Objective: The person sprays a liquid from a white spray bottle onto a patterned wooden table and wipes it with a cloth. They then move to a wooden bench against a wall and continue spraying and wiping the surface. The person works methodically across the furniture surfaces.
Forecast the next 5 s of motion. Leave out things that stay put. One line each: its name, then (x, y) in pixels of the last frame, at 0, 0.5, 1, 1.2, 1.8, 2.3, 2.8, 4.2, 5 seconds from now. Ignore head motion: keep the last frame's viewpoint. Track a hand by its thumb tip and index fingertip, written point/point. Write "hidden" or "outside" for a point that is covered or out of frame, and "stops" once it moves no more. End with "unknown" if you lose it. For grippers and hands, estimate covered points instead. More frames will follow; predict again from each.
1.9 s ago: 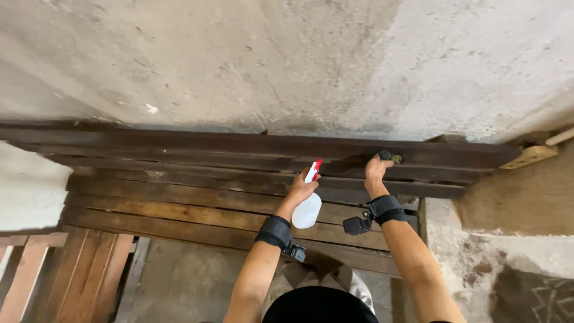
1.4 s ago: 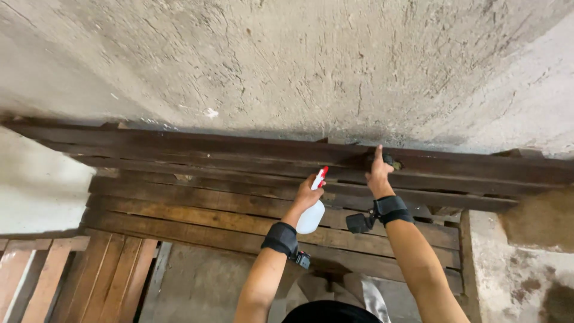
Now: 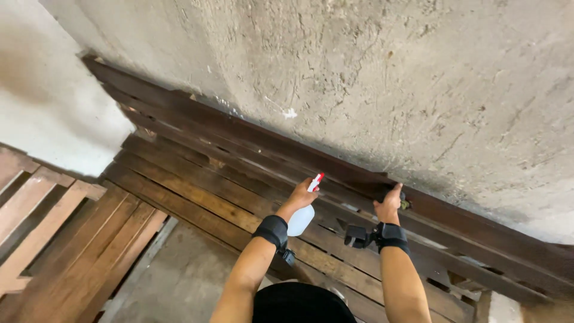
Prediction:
white spray bottle with red nozzle: (303, 213) (266, 196) (274, 199) (276, 204) (244, 192) (212, 177) (208, 174) (145, 141) (134, 138)
dark cleaning cloth: (396, 197) (354, 188) (356, 184) (359, 186) (312, 167) (282, 155) (284, 154) (217, 127) (197, 124)
left hand: (316, 192)/(317, 184) (279, 177)/(282, 171) (282, 178)/(283, 172) (285, 183)/(285, 174) (253, 174)/(255, 164) (223, 160)/(225, 153) (217, 156)/(220, 147) (158, 125)/(161, 118) (145, 123)/(149, 117)
right hand: (403, 184)/(395, 188) (352, 167)/(348, 172) (356, 163)/(352, 175) (359, 165)/(354, 181) (323, 151)/(313, 156) (289, 138)/(284, 145) (293, 137)/(285, 143) (212, 112)/(231, 120) (200, 106)/(200, 119)

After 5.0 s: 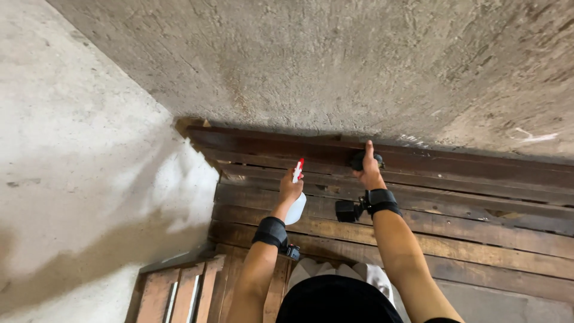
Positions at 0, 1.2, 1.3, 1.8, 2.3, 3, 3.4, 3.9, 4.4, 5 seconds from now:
white spray bottle with red nozzle: (295, 200) (239, 218) (237, 226) (229, 244) (265, 271) outside outside outside outside outside
dark cleaning cloth: (366, 161) (264, 147) (251, 144) (211, 135) (264, 179) (242, 263) (231, 280) (202, 257) (187, 252) (181, 287)
left hand: (299, 178)/(299, 169) (231, 203)/(221, 193) (228, 211)/(215, 202) (217, 226)/(207, 219) (251, 254)/(239, 248) outside/(218, 320) outside (206, 321)/(195, 319) (205, 318)/(196, 318) outside
right hand: (371, 141)/(358, 152) (250, 160)/(258, 122) (238, 156)/(242, 120) (209, 132)/(206, 132) (267, 180)/(260, 180) (243, 259)/(235, 256) (226, 280)/(227, 272) (191, 255)/(195, 256) (178, 250)/(181, 250) (167, 281)/(165, 289)

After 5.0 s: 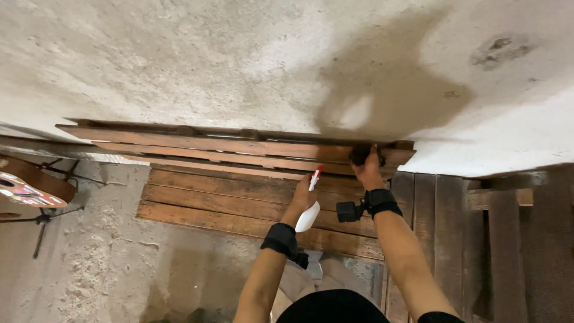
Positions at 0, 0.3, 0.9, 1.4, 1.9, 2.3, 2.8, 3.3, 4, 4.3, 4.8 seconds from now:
white spray bottle with red nozzle: (309, 208) (286, 208) (269, 198) (264, 201) (252, 197) (221, 192) (206, 188) (200, 188) (177, 190) (148, 188) (141, 185)
dark cleaning cloth: (366, 156) (336, 155) (335, 152) (331, 154) (318, 154) (259, 149) (261, 151) (266, 147) (237, 147) (197, 144) (198, 145)
left hand: (314, 188)/(316, 177) (293, 188)/(295, 177) (277, 177)/(278, 167) (273, 181)/(270, 168) (257, 179)/(257, 164) (230, 174)/(229, 162) (216, 169)/(218, 160) (208, 170)/(206, 161) (184, 172)/(184, 161) (155, 171)/(157, 159) (148, 167)/(150, 158)
right hand: (374, 144)/(362, 141) (343, 144)/(333, 142) (342, 140)/(333, 145) (338, 143)/(329, 145) (324, 142)/(314, 142) (260, 139)/(262, 141) (263, 141)/(264, 141) (267, 138)/(266, 143) (239, 136)/(239, 141) (195, 134)/(202, 141) (199, 135)/(198, 136)

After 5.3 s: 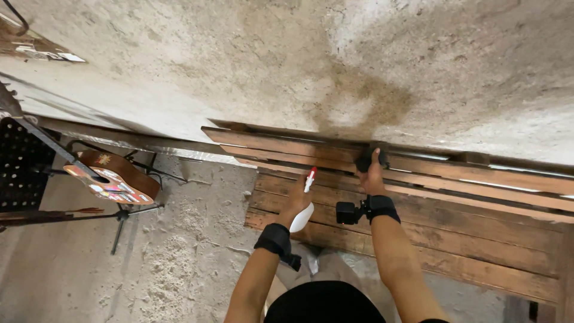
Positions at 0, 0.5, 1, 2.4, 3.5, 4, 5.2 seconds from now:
white spray bottle with red nozzle: (303, 208) (287, 204) (238, 197) (223, 192) (160, 194) (202, 188) (259, 196)
dark cleaning cloth: (370, 160) (374, 160) (308, 151) (289, 150) (221, 141) (281, 143) (316, 159)
left hand: (310, 188)/(310, 173) (296, 183)/(295, 177) (247, 176)/(249, 164) (232, 167)/(231, 162) (166, 177)/(168, 168) (212, 171)/(214, 161) (271, 182)/(273, 173)
right hand: (379, 149)/(370, 153) (383, 155)/(369, 154) (313, 145)/(305, 150) (294, 137)/(287, 139) (224, 129)/(218, 131) (276, 150)/(293, 133) (319, 155)/(327, 153)

